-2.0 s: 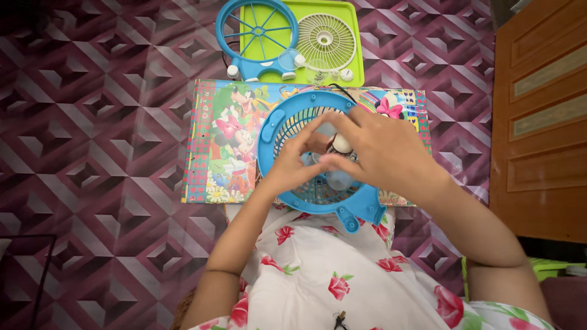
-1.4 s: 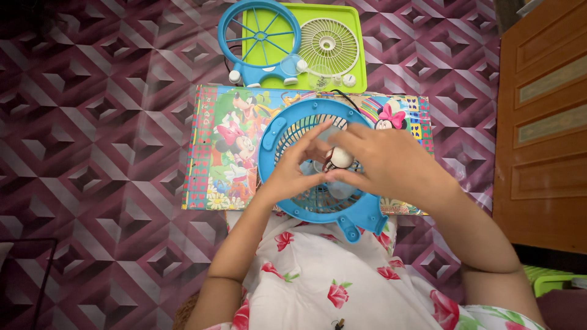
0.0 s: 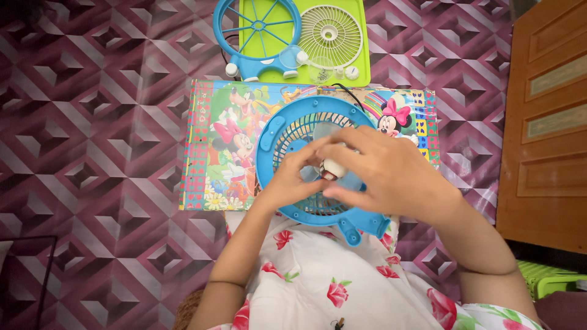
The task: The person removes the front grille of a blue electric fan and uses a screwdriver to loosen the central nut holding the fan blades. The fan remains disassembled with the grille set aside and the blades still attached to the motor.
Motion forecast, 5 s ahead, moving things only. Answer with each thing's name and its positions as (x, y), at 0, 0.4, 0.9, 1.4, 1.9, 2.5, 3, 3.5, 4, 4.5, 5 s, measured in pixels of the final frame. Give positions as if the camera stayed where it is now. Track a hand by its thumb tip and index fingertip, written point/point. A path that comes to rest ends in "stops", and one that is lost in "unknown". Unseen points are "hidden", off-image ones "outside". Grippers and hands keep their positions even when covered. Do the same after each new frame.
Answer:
stars-and-stripes screwdriver: (331, 169) (338, 168) (337, 171) (344, 169) (384, 163) (387, 171) (372, 172) (343, 186) (339, 186) (335, 181) (340, 173)
left hand: (329, 182)/(333, 135) (333, 182)/(334, 140) (334, 183)/(333, 137) (333, 187)/(333, 139) (273, 152)/(259, 127) (264, 158)/(268, 148) (263, 158)/(267, 147) (263, 156)/(265, 144) (334, 194)/(343, 148) (337, 191)/(348, 154) (342, 190)/(348, 158)
right hand: (334, 186)/(326, 161) (341, 187)/(326, 161) (338, 189)/(330, 157) (334, 187)/(334, 145) (382, 162)/(411, 137) (388, 168)/(419, 154) (367, 174)/(393, 157) (332, 195)/(336, 175) (329, 205)/(329, 166) (333, 194)/(335, 181) (338, 187)/(340, 165)

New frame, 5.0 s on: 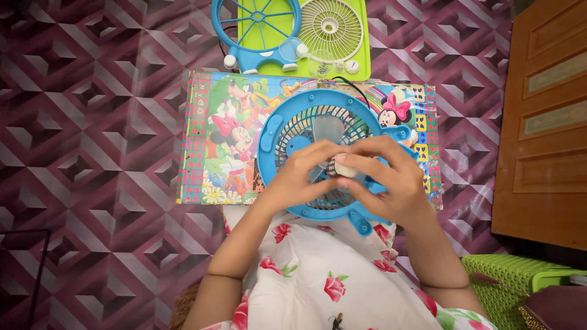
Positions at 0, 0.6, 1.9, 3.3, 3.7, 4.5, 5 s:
stars-and-stripes screwdriver: (339, 165) (339, 165) (343, 161) (341, 162) (342, 164) (405, 160) (382, 176)
left hand: (340, 183)/(347, 151) (334, 181)/(344, 148) (337, 179)/(344, 144) (335, 180)/(344, 142) (334, 180)/(344, 142) (301, 161)/(284, 117) (313, 189)/(307, 132)
right hand: (338, 179)/(340, 156) (349, 177)/(345, 163) (350, 170)/(351, 150) (339, 176)/(346, 159) (338, 174)/(352, 157) (428, 156)/(443, 142) (390, 181)/(413, 162)

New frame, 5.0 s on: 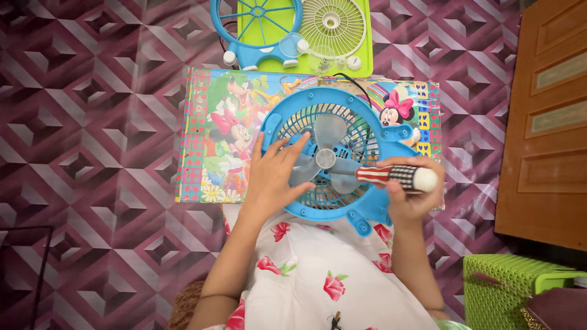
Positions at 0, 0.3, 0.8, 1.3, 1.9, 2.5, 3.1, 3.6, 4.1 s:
stars-and-stripes screwdriver: (383, 176) (369, 176) (348, 179) (348, 172) (340, 169) (342, 167) (342, 163) (337, 173) (335, 166)
left hand: (313, 188)/(306, 132) (314, 189)/(308, 135) (313, 188)/(307, 135) (312, 188)/(307, 138) (313, 187)/(308, 139) (315, 187)/(310, 139) (333, 182)/(340, 138) (333, 186)/(344, 147) (337, 182)/(345, 144)
right hand: (391, 181)/(415, 162) (362, 182)/(386, 162) (337, 188)/(349, 160) (349, 181)/(355, 156) (344, 185)/(343, 165) (346, 172)/(348, 152) (354, 175)/(353, 156) (342, 189)/(343, 166) (330, 180)/(347, 160)

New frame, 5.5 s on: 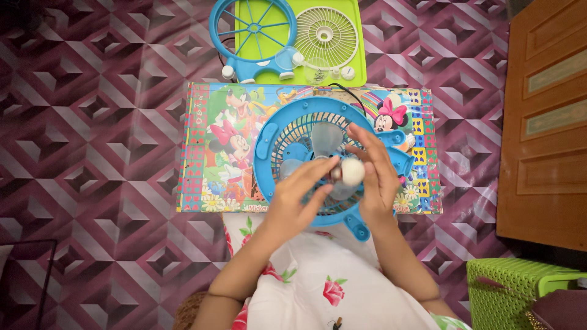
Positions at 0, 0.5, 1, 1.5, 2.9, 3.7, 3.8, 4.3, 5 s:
stars-and-stripes screwdriver: (345, 171) (333, 169) (388, 173) (415, 176) (325, 236) (344, 228) (351, 236) (317, 206) (315, 211)
blue fan housing with blades: (318, 163) (318, 163) (318, 163) (317, 163) (310, 170) (311, 171) (312, 173) (316, 174) (315, 180)
left hand: (332, 187)/(338, 153) (343, 185)/(341, 136) (303, 173)/(294, 132) (264, 179)/(268, 158) (256, 199)/(255, 166) (260, 201)/(258, 167) (261, 204)/(259, 168) (264, 203)/(265, 168) (266, 211)/(263, 169)
right hand: (366, 161)/(358, 130) (328, 192)/(346, 155) (392, 175)/(415, 153) (447, 173)/(463, 166) (314, 241)/(329, 241) (337, 231)/(350, 220) (343, 235)/(363, 224) (312, 212)/(326, 201) (308, 216)/(323, 207)

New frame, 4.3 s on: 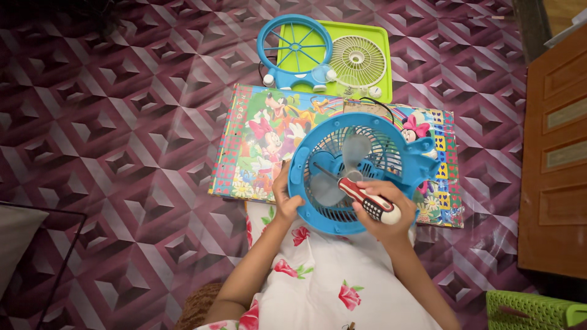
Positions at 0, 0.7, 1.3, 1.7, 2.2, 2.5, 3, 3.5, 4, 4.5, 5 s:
stars-and-stripes screwdriver: (359, 194) (359, 196) (357, 200) (368, 188) (361, 198) (357, 198) (350, 192) (357, 187) (363, 193) (363, 198) (378, 188)
left hand: (300, 198)/(303, 166) (303, 203)/(304, 165) (305, 203)/(305, 167) (304, 202)/(305, 164) (305, 200)/(307, 165) (304, 201)/(307, 167) (307, 203)/(307, 172) (302, 202)/(304, 173) (307, 203)/(305, 159) stops
right hand: (353, 201)/(369, 189) (351, 202)/(368, 191) (348, 203)/(368, 195) (363, 192)/(379, 182) (353, 205)/(371, 195) (350, 206)/(369, 194) (339, 197)/(355, 186) (349, 193)/(360, 178) (358, 201)/(381, 189) (357, 206)/(377, 193) (378, 191)/(401, 181)

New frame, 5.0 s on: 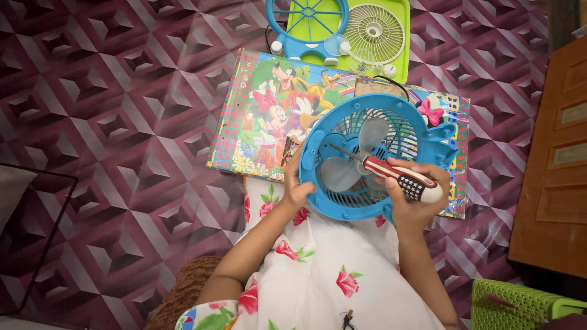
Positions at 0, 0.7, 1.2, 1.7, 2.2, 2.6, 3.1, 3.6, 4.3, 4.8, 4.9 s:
stars-and-stripes screwdriver: (389, 173) (372, 181) (369, 172) (350, 113) (367, 99) (368, 96) (355, 103) (345, 102) (342, 89) (346, 86) (347, 83)
blue fan housing with blades: (366, 157) (365, 157) (365, 156) (360, 147) (366, 153) (368, 155) (367, 149) stops
left hand: (311, 186)/(313, 141) (312, 188)/(311, 140) (311, 187)/(311, 141) (306, 165)/(310, 143) (312, 162)/(317, 132) (318, 159)/(319, 133) (318, 155)/(322, 131) (318, 154)/(323, 131) stops
right hand: (389, 176)/(415, 167) (365, 187)/(392, 178) (362, 183)/(376, 167) (343, 122)/(351, 101) (365, 108)/(376, 85) (366, 100)/(380, 75) (346, 117)/(360, 87) (339, 119)/(347, 87) (345, 102)/(345, 77) (352, 90)/(352, 70) (364, 85)/(359, 70)

